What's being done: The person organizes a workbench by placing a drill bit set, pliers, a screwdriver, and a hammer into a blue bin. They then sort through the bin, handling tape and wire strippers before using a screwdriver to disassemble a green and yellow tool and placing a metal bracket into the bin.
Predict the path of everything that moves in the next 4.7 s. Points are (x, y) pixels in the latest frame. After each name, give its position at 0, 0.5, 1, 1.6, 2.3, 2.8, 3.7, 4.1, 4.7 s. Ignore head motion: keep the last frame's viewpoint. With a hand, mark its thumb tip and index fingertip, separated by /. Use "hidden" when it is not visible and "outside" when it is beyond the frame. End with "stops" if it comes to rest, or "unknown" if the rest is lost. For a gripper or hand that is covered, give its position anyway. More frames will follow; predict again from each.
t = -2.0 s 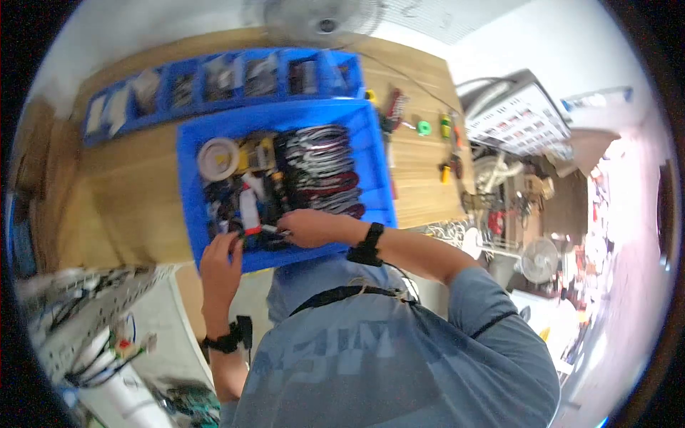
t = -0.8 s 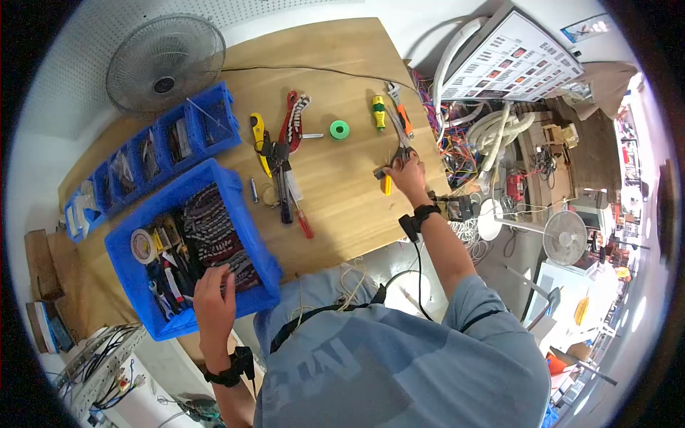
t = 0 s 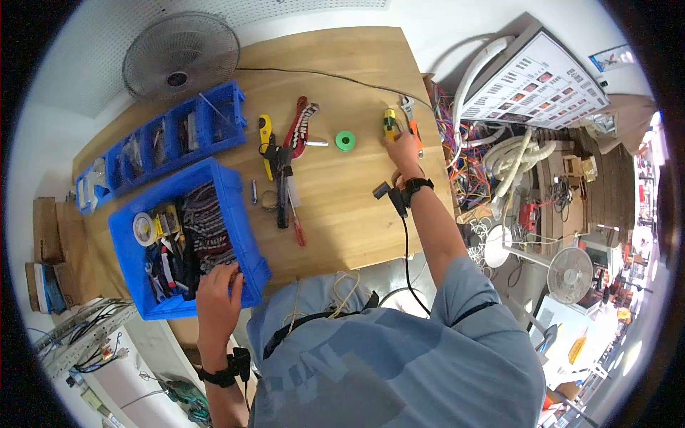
yellow-handled screwdriver: (398, 128) (340, 183) (298, 250) (325, 227) (324, 227) (304, 239) (189, 268) (156, 239) (161, 224)
green and yellow tool handle: (390, 123) (317, 177) (273, 258) (251, 258) (250, 257) (255, 262) (162, 288) (160, 268) (174, 256)
left hand: (239, 276)/(234, 267) (266, 265)/(260, 237) (266, 261)/(245, 221) (244, 268)/(233, 249) (245, 269)/(233, 248) (250, 276)/(240, 254) (166, 298)/(155, 285) (162, 274)/(169, 277) (176, 269)/(174, 252)
right hand: (384, 138)/(398, 137) (338, 193)/(347, 190) (301, 263)/(311, 257) (320, 236)/(329, 230) (319, 238)/(327, 228) (302, 254)/(296, 240) (179, 281)/(179, 263) (170, 270)/(178, 257) (204, 284)/(213, 274)

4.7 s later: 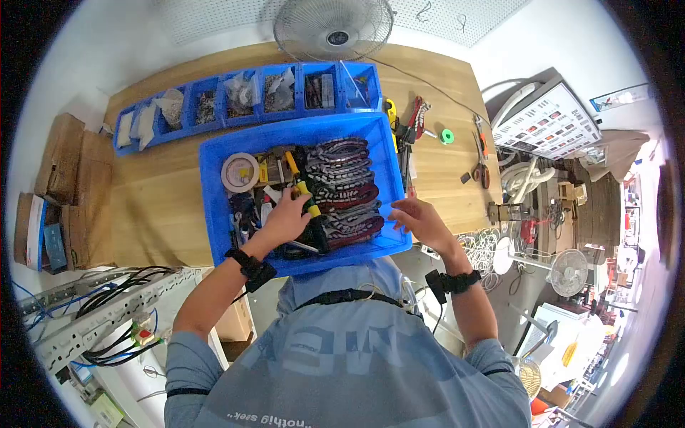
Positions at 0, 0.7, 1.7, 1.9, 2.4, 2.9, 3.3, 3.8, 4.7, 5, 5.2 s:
green and yellow tool handle: (307, 199) (296, 191) (297, 205) stops
long yellow cutter: (392, 120) (392, 120) (393, 122) (391, 121) (396, 114) (402, 113) (293, 196) (278, 186) (267, 192) stops
left hand: (309, 213)/(302, 197) (300, 216)/(300, 183) (398, 232)/(389, 218) (402, 247)/(392, 237) (410, 235)/(400, 227) (394, 232)/(388, 220) (308, 264)/(301, 253) (246, 280)/(243, 272) (238, 265)/(236, 255) (240, 264)/(238, 253) (252, 258)/(249, 248)
right hand: (394, 212)/(392, 208) (452, 195)/(446, 194) (392, 127)/(401, 120) (387, 130)/(396, 122) (397, 119)/(401, 110) (407, 108)/(398, 108) (287, 200)/(296, 201) (271, 194)/(287, 180) (277, 209)/(281, 188) (281, 201)/(282, 177) (303, 186)/(308, 175)

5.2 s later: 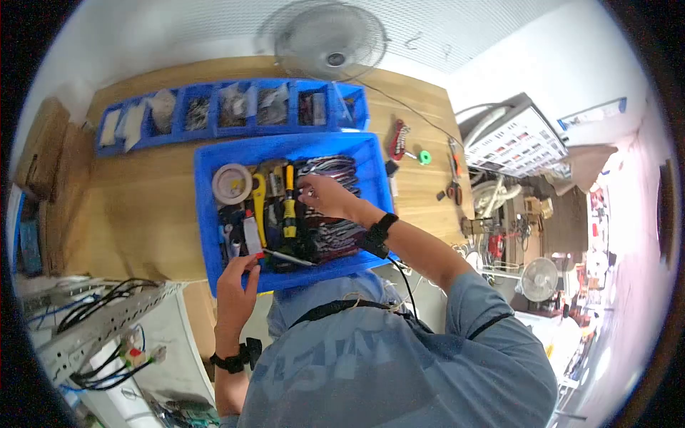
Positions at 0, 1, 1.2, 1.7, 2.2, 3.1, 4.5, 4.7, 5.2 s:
red-handled screwdriver: hidden (398, 211) (412, 209) (427, 187) (400, 177) (407, 179) (260, 218) (243, 217) (237, 204)
black utility knife: (381, 193) (381, 193) (381, 193) (381, 193) (381, 193) (395, 185) (256, 235) (241, 231) (234, 232)
translucent blade case: (393, 183) (393, 183) (393, 183) (393, 183) (387, 175) (398, 182) (262, 225) (254, 221) (238, 212)
left hand: (257, 268)/(254, 258) (391, 239)/(386, 231) (407, 235)/(403, 226) (417, 232)/(412, 223) (411, 248)/(405, 238) (422, 241)/(415, 231) (281, 289)/(276, 279) (266, 299)/(261, 290) (250, 304)/(244, 294)
right hand: (301, 199)/(305, 189) (390, 208)/(397, 208) (401, 211)/(405, 210) (412, 197)/(418, 201) (381, 190)/(389, 184) (399, 198)/(405, 191) (259, 243)/(271, 233) (243, 239)/(253, 228) (238, 219)/(246, 211)

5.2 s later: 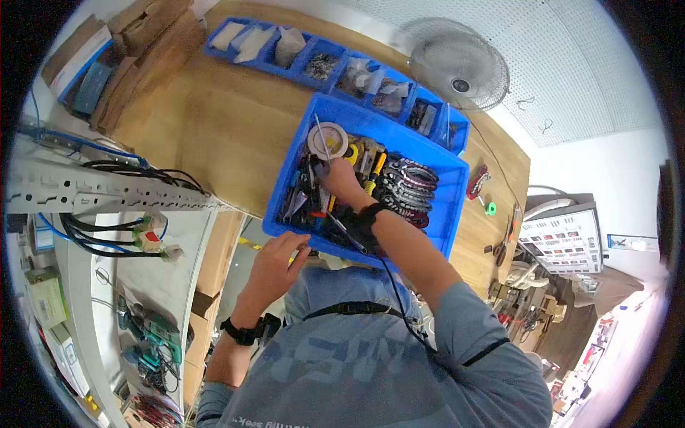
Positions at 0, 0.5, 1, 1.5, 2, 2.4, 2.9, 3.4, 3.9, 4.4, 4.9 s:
red-handled screwdriver: (329, 160) (396, 168) (387, 159) (378, 169) (356, 185) (357, 192) (353, 195) (348, 197) (354, 197) (355, 204) (355, 204)
translucent blade case: (321, 169) (378, 173) hidden hidden hidden hidden hidden hidden hidden hidden hidden
left hand: (307, 251)/(306, 239) (318, 240)/(319, 228) (313, 240)/(314, 228) (310, 239)/(310, 227) (317, 243)/(318, 231) (310, 248)/(311, 236) (314, 243)/(314, 231) (324, 240)/(324, 228) (317, 243)/(317, 230) (333, 247)/(334, 235) (380, 254)/(381, 243)
right hand: (319, 174)/(329, 172) (376, 175)/(384, 183) (372, 167)/(380, 173) (372, 160)/(371, 175) (349, 186)/(358, 193) (351, 188)/(365, 188) (349, 192)/(360, 195) (339, 189)/(352, 187) (350, 189)/(356, 186) (351, 183)/(351, 184) (441, 182)/(445, 175)

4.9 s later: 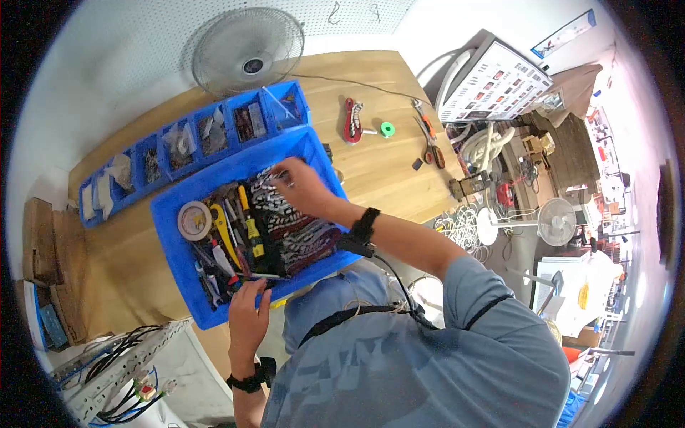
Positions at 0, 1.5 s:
silver metal socket: (369, 132) (411, 194)
left hand: (268, 293)/(264, 282) (335, 159)/(324, 138)
right hand: (274, 182)/(275, 171) (407, 195)/(407, 199)

